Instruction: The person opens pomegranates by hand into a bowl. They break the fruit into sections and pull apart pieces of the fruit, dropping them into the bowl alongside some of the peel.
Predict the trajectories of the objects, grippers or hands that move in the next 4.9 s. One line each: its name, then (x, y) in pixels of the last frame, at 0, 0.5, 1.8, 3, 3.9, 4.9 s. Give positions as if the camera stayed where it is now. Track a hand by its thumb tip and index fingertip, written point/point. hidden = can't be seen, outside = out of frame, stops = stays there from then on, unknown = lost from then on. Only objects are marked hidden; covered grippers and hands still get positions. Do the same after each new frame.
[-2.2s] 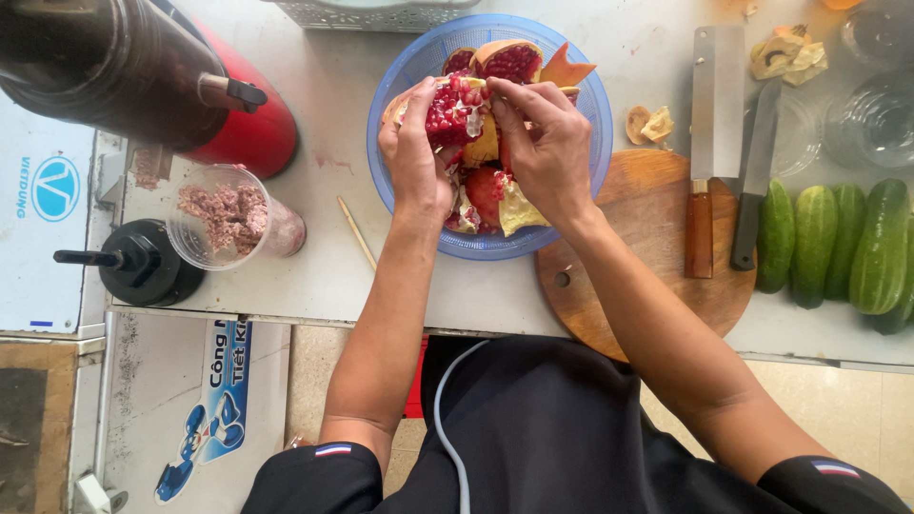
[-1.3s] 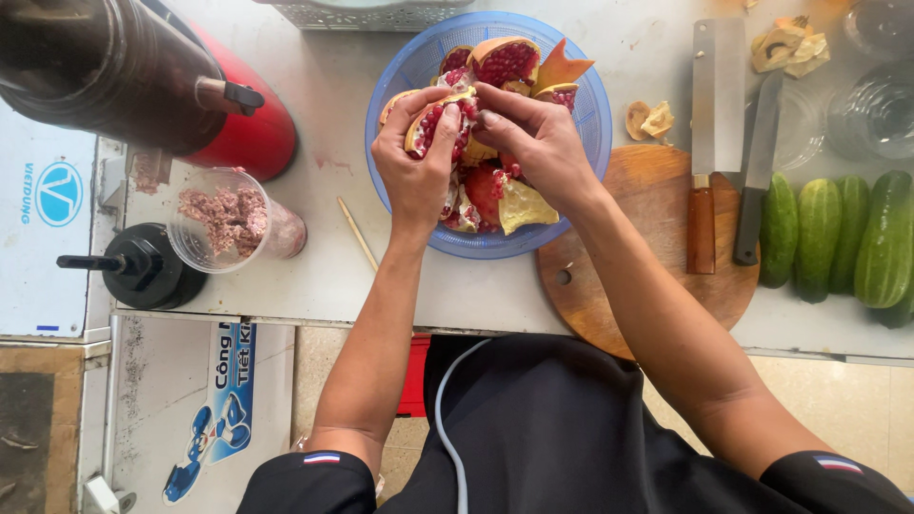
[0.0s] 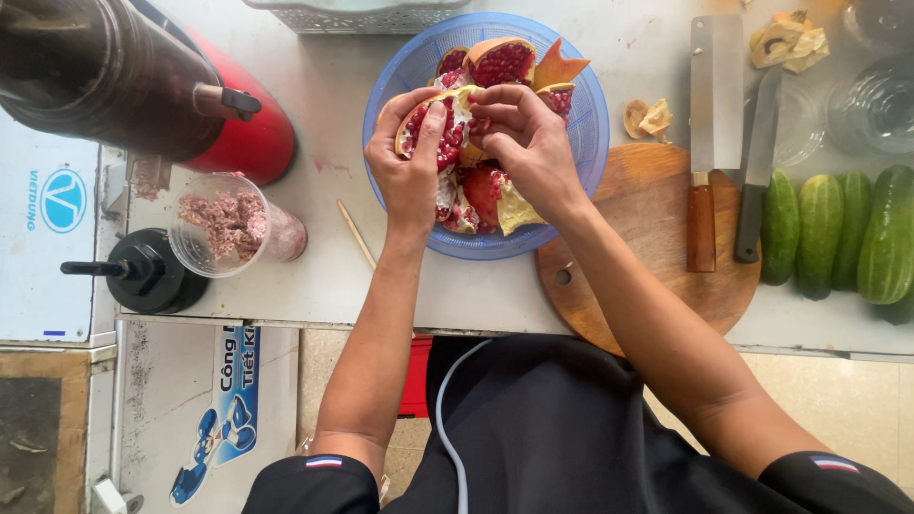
pomegranate seed chunk with pale pith: hidden (452, 157) (453, 163) (559, 157) (463, 133) (494, 150)
pale yellow pomegranate peel piece: hidden hidden hidden (601, 120) (490, 126) (555, 101)
left hand: (435, 109)/(437, 98) (446, 113)/(449, 113) (448, 118)/(455, 118) (581, 112)/(597, 106) (447, 85)/(457, 104) (499, 168)/(506, 97)
right hand: (489, 134)/(482, 100) (472, 131)/(464, 110) (466, 131)/(466, 110) (664, 89)/(667, 76) (498, 107)/(486, 124) (585, 59)/(577, 80)

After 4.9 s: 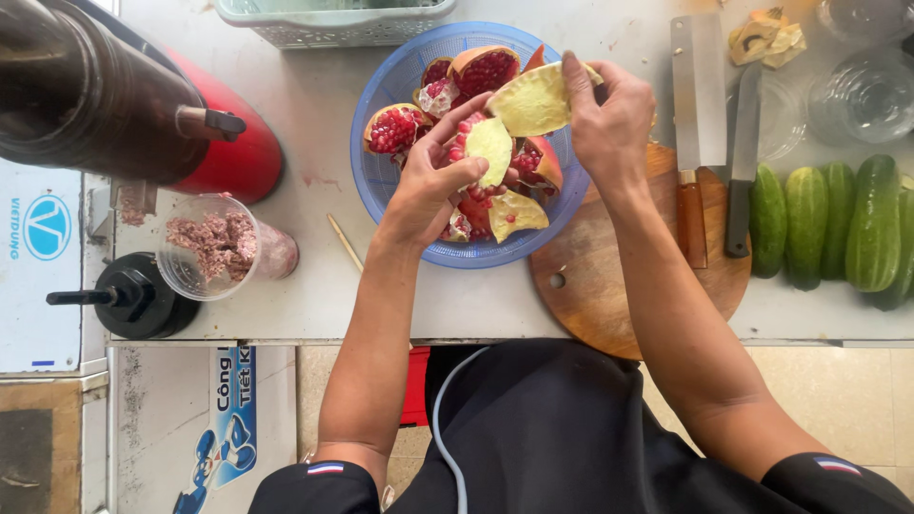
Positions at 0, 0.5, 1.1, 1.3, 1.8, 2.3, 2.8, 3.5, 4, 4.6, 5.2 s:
blue plastic colander bowl: (470, 146) (470, 146) (470, 146) (471, 149) (510, 172) (601, 208) (601, 204) (592, 209) (479, 172) (413, 179) (411, 183)
pomegranate seed chunk with pale pith: (481, 150) (455, 161) (456, 158) (475, 156) (500, 142) (696, 119) (700, 152) (578, 152) stops
pale yellow pomegranate peel piece: (538, 99) (633, 88) (648, 111) stops
round wooden cutting board: (638, 248) (638, 248) (638, 248) (638, 248) (638, 248) (638, 248) (638, 248) (694, 282) (629, 209) (575, 155) (576, 89)
cleaver with wooden handle: (697, 137) (697, 137) (697, 137) (697, 137) (697, 137) (697, 137) (697, 137) (697, 137) (733, 103) (705, 85) (713, 69)
black-handled knife: (744, 158) (744, 158) (744, 158) (744, 158) (744, 158) (744, 158) (744, 158) (744, 158) (720, 146) (702, 131) (720, 118)
left hand: (485, 168)/(489, 96) (452, 157)/(462, 111) (444, 159)/(458, 119) (456, 158)/(469, 118) (461, 142)/(481, 98) (593, 149)/(620, 113) (615, 208)/(639, 174) (504, 159)/(516, 183) (373, 196)/(401, 200) (318, 229)/(350, 222) (321, 231)/(350, 222)
right hand: (566, 56)/(560, 77) (673, 67)/(667, 63) (591, 161)/(587, 153) (555, 207)/(553, 178) (596, 225)/(587, 202) (697, 276)/(687, 244) (740, 296)/(759, 290) (739, 303)/(752, 286) (645, 287)/(683, 261) (560, 239)/(579, 218) (534, 198)/(558, 165)

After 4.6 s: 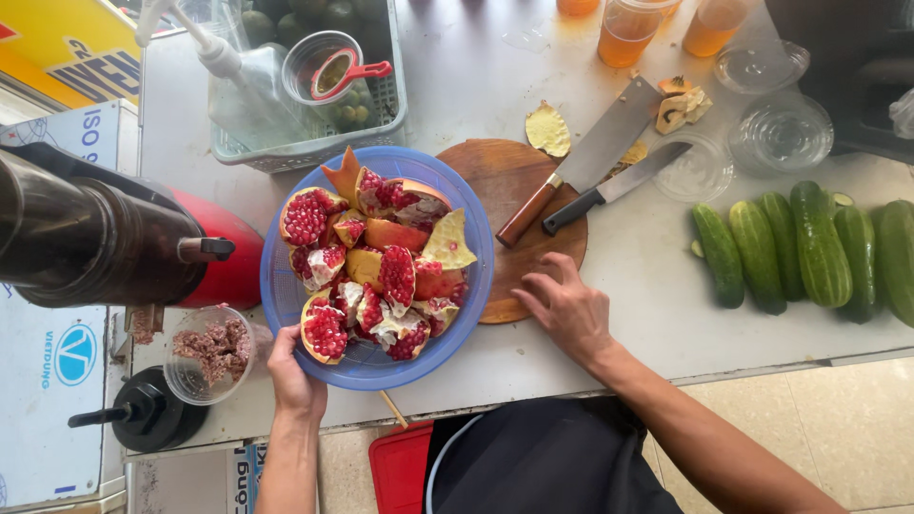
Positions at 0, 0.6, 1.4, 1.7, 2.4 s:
blue plastic colander bowl: (377, 267) (376, 271) (415, 269) (492, 277) (487, 278)
round wooden cutting board: (503, 228) (493, 172) (489, 102) stops
cleaver with wooden handle: (587, 158) (595, 144) (578, 122) stops
left hand: (294, 326)/(324, 315) (298, 328)/(324, 315) (330, 316)/(357, 312) (400, 292)/(419, 297) (484, 208)/(476, 180)
right hand: (515, 301)/(528, 278) (486, 267)/(501, 234) (493, 233)/(483, 225) (602, 216)/(570, 224) (618, 222)/(619, 201)

